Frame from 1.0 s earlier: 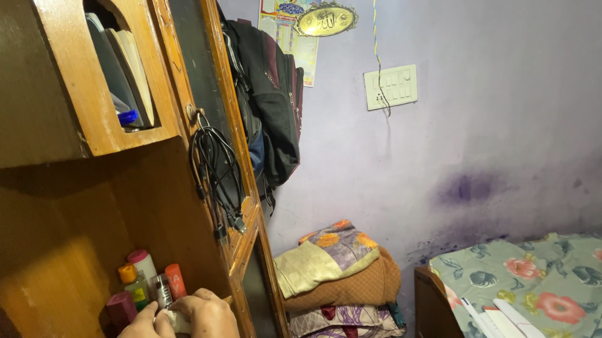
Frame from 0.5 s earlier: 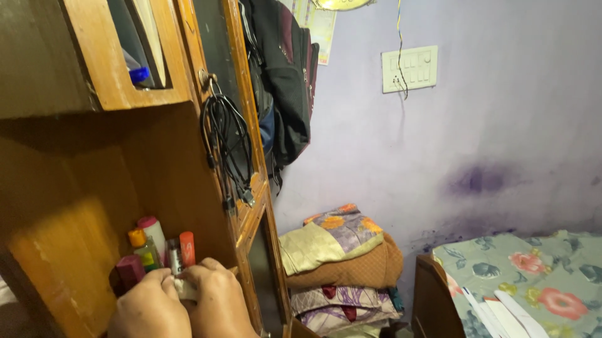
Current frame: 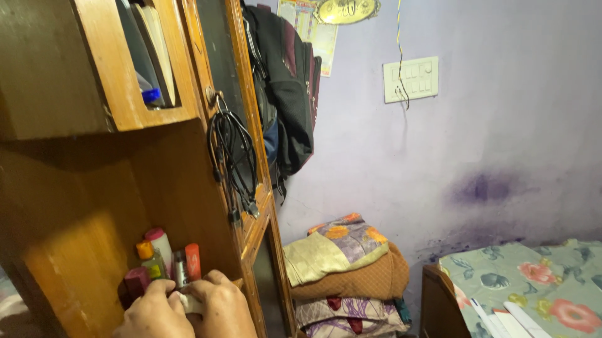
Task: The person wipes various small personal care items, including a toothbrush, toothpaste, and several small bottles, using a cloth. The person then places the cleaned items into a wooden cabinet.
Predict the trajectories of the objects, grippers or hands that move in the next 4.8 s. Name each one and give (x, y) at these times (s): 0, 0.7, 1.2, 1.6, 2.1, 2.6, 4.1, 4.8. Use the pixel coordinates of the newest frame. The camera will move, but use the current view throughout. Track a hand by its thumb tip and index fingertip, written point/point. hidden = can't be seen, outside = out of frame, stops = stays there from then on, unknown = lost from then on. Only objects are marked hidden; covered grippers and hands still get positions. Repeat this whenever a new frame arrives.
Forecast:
pale wiping cloth: (189, 303) (193, 307) (196, 309) (191, 303) (189, 303) (188, 304) outside outside
slim clear bottle with shiny top: (181, 269) (171, 254) (171, 257) (176, 267) (172, 268) (170, 269) hidden hidden
left hand: (176, 295)/(168, 284) (176, 268)/(170, 251) (180, 273)/(170, 262) (183, 277)/(165, 261) (179, 289)/(161, 253) (177, 292)/(159, 246) outside outside
right hand: (188, 308)/(186, 289) (191, 313)/(184, 292) (190, 310)/(185, 290) (191, 316)/(192, 284) (185, 312)/(187, 288) (181, 314)/(187, 291) outside outside

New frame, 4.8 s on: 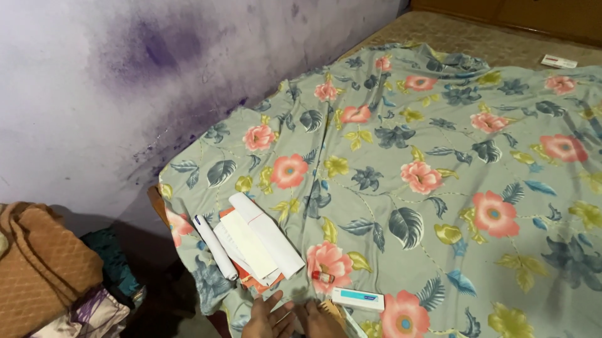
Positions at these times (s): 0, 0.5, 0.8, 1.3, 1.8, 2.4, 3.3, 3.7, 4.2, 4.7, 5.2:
pale wiping cloth: (292, 299) (280, 301) (248, 299) outside hidden hidden hidden hidden hidden hidden hidden
left hand: (258, 295)/(281, 297) (265, 307)/(268, 301) (239, 317)/(247, 307) outside unknown
right hand: (305, 320)/(300, 307) (276, 311)/(282, 292) (236, 295)/(247, 286) outside unknown

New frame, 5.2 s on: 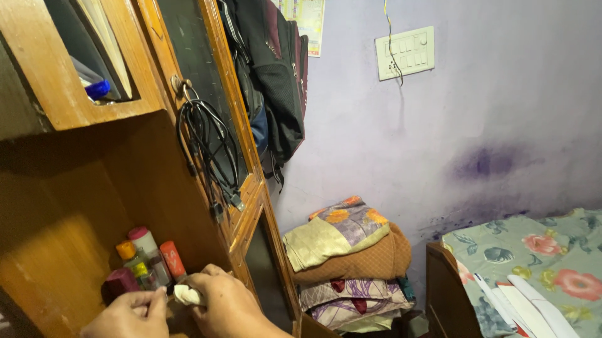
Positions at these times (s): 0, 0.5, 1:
pale wiping cloth: (187, 296) (278, 273) (497, 280)
left hand: (163, 296)/(153, 305) (266, 248)/(258, 251) (488, 259)/(483, 267)
right hand: (196, 309)/(183, 284) (271, 282)/(257, 260) (489, 275)/(475, 269)

